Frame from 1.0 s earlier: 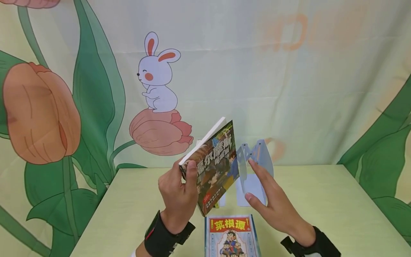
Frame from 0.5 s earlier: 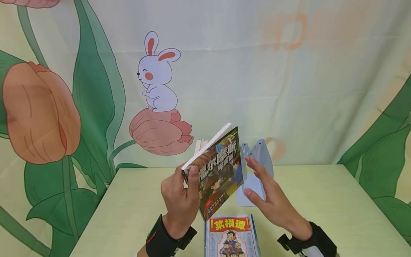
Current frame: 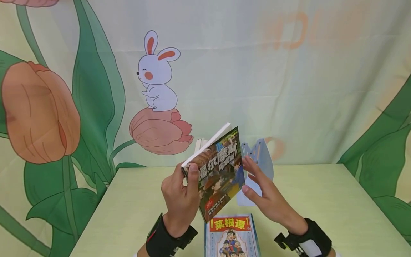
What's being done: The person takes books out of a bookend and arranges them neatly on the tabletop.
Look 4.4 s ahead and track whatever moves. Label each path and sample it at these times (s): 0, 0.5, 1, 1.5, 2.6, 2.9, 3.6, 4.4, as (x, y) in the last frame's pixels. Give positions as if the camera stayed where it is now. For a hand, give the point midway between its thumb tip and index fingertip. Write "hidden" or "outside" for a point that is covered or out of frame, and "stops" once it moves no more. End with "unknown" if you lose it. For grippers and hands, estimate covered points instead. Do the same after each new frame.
dark Sherlock Holmes cartoon book: (216, 174) (218, 178) (220, 182) (222, 185) (228, 188) (229, 189) (230, 197) (232, 208)
left hand: (193, 162) (194, 164) (193, 165) (191, 168) (197, 166) (199, 172) (198, 177) (201, 183)
right hand: (236, 167) (236, 168) (237, 169) (235, 177) (245, 175) (246, 176) (245, 182) (245, 190)

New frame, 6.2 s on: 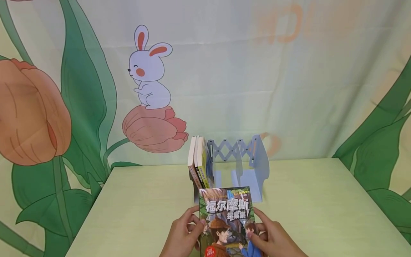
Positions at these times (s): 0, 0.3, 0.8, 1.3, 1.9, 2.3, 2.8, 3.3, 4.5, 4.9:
dark Sherlock Holmes cartoon book: (227, 230) (227, 234) (227, 237) (228, 239) stops
left hand: (200, 203) (200, 206) (201, 211) (202, 217) (202, 219) (203, 221) (203, 222) (203, 222) (203, 218) (200, 209)
right hand: (240, 209) (239, 212) (240, 215) (241, 220) (241, 225) (241, 227) (240, 229) (242, 228) (238, 220) (237, 216)

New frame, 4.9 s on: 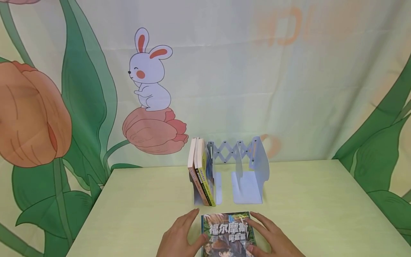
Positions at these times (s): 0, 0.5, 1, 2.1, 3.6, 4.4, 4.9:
left hand: (200, 211) (188, 197) (185, 186) (185, 173) (188, 165) stops

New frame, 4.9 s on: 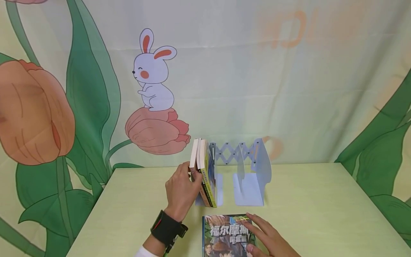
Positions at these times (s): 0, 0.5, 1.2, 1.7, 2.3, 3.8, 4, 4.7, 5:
left hand: (191, 164) (191, 162) (193, 162) (192, 164) (193, 167) (189, 159) (189, 157) (187, 156) (186, 155)
right hand: (235, 219) (234, 219) (236, 220) (235, 220) (234, 219) (232, 211) (232, 209) (232, 205) (232, 204)

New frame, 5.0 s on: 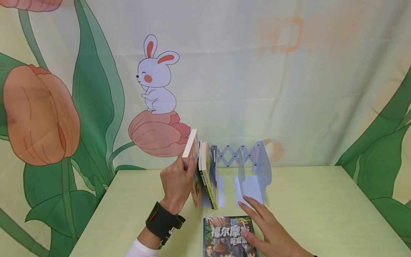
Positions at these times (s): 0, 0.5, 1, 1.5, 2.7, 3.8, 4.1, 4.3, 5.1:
peach and white book with tree picture: (193, 168) (193, 166) (192, 164) (190, 161) (188, 155) (188, 150) (191, 153) (193, 155) (203, 168)
left hand: (188, 156) (187, 157) (186, 154) (184, 152) (181, 143) (180, 145) (181, 147) (182, 150) (189, 157)
right hand: (232, 206) (231, 201) (230, 198) (229, 195) (230, 191) (232, 188) stops

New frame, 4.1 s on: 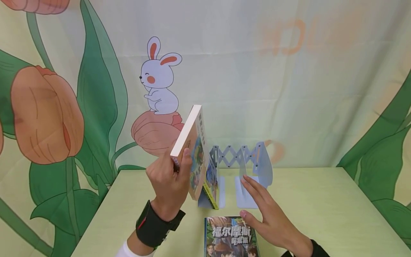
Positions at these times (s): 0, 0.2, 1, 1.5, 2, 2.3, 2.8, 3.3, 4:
peach and white book with tree picture: (193, 153) (195, 154) (204, 167) (210, 178) (216, 188) (219, 193) (223, 200) stops
left hand: (183, 147) (184, 150) (191, 157) (193, 163) (200, 169) (202, 172) (201, 173) stops

